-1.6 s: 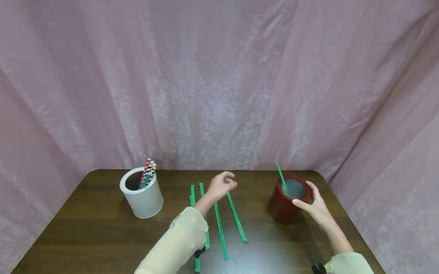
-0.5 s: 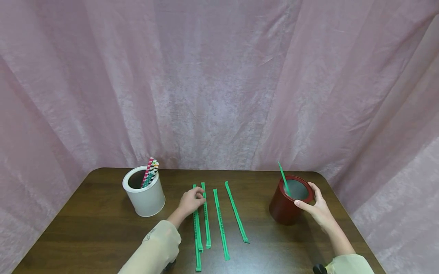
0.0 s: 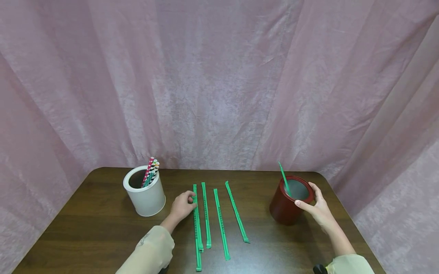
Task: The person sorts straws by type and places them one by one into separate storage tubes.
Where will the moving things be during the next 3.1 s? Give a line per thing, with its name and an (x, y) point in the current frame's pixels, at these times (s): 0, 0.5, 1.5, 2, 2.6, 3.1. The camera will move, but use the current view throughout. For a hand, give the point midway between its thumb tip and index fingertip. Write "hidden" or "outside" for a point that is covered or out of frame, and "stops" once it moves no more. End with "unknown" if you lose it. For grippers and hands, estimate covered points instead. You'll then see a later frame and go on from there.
green wrapped straw: (197, 232) (197, 232) (191, 231) (198, 224) (217, 216) (227, 203)
left hand: (194, 199) (192, 201) (191, 200) (196, 193) (210, 186) (218, 175)

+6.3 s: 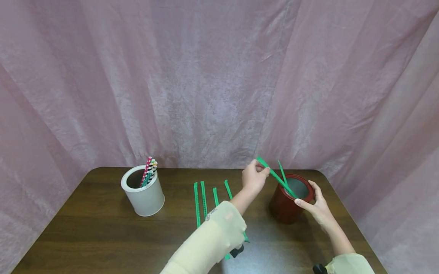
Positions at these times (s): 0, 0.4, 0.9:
left hand: (265, 168) (268, 171) (273, 175)

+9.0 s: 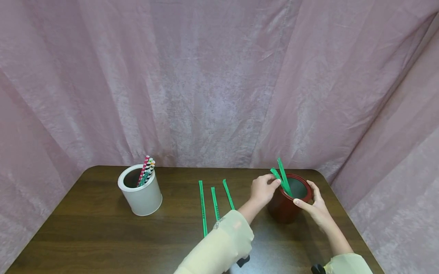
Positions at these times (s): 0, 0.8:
left hand: (277, 178) (262, 181)

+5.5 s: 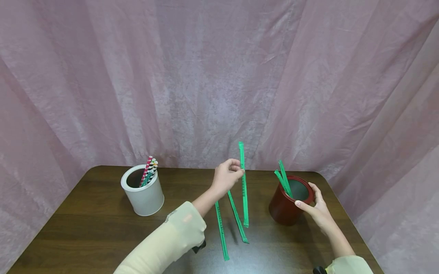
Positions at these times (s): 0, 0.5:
green wrapped straw: (244, 184) (260, 178)
left hand: (241, 167) (253, 165)

